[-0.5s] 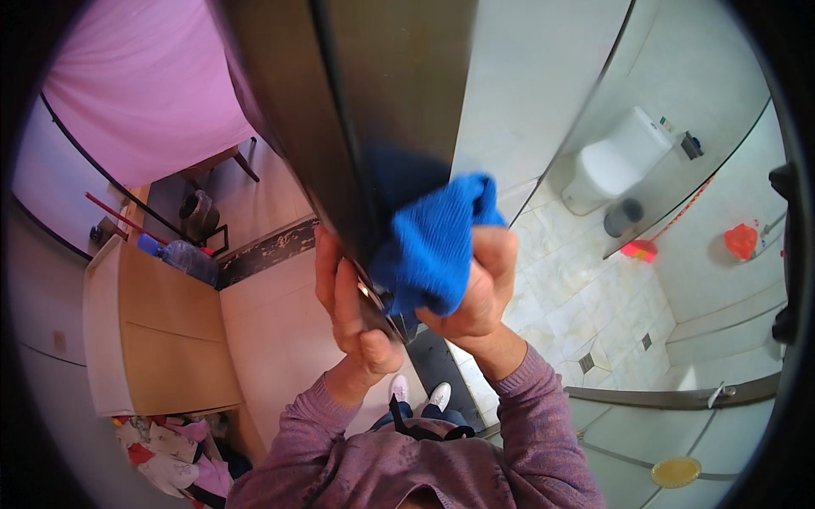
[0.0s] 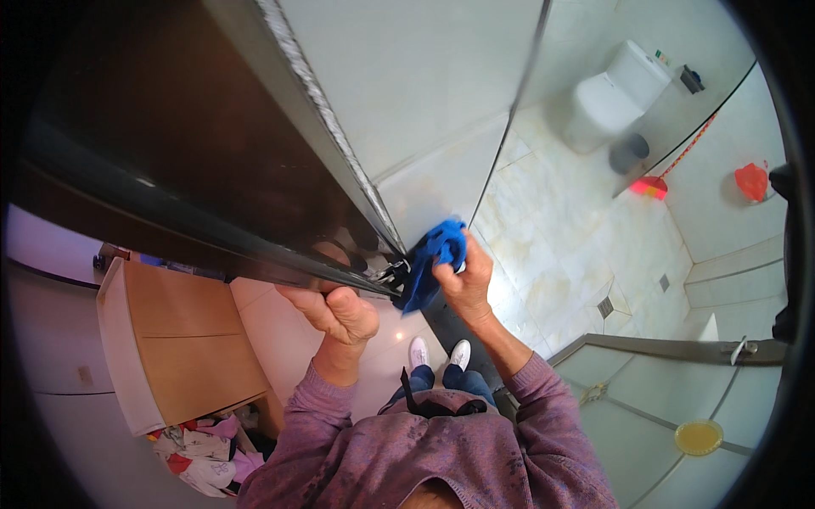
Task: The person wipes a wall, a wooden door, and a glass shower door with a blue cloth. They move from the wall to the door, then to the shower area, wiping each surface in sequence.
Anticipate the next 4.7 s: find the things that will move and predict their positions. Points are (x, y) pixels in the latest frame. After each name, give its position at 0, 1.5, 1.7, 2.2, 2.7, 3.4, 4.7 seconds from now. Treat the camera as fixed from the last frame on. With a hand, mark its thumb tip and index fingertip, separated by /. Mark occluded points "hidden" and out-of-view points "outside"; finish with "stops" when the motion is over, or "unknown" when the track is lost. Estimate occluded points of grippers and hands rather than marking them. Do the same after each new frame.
blue cloth: (433, 260) (411, 285) (406, 280) (424, 281) (422, 252) (441, 202) (473, 206)
left hand: (335, 293)/(255, 259) (334, 294)/(256, 253) (335, 294)/(269, 250) (326, 308)/(270, 268) (341, 305)/(264, 264) (344, 298)/(274, 269) (324, 296)/(264, 256)
right hand: (436, 259)/(440, 233) (396, 304)/(401, 294) (390, 305)/(398, 292) (419, 286)/(425, 287) (419, 267)/(420, 258) (419, 229)/(427, 207) (472, 217)/(460, 212)

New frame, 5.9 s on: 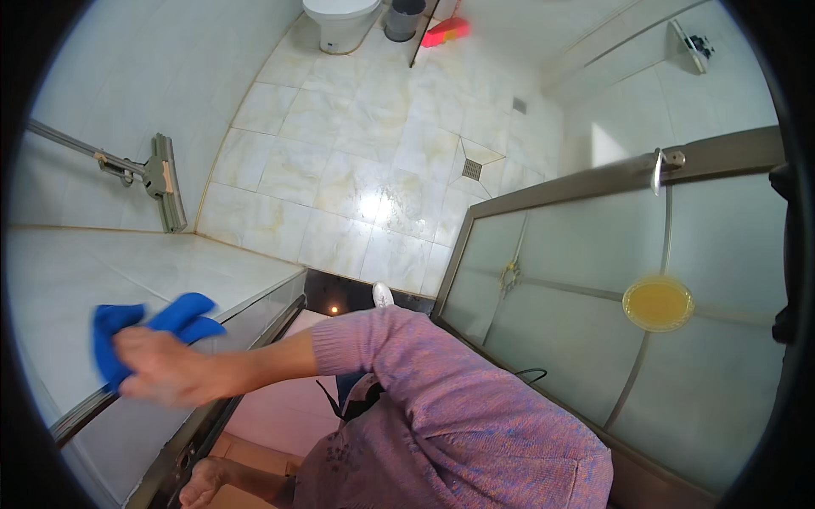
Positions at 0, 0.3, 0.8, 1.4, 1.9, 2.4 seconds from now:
blue cloth: (146, 328) (108, 334) (144, 306) (170, 320) (116, 343) (76, 342)
left hand: (178, 489)/(166, 501) (181, 486)/(172, 508) (190, 488)/outside (186, 479)/(184, 504) (201, 489)/outside (179, 459)/(184, 491)
right hand: (139, 391)/(137, 367) (135, 405)/(121, 382) (149, 350)/(146, 336) (194, 366)/(177, 354) (164, 397)/(148, 396) (95, 408)/(89, 401)

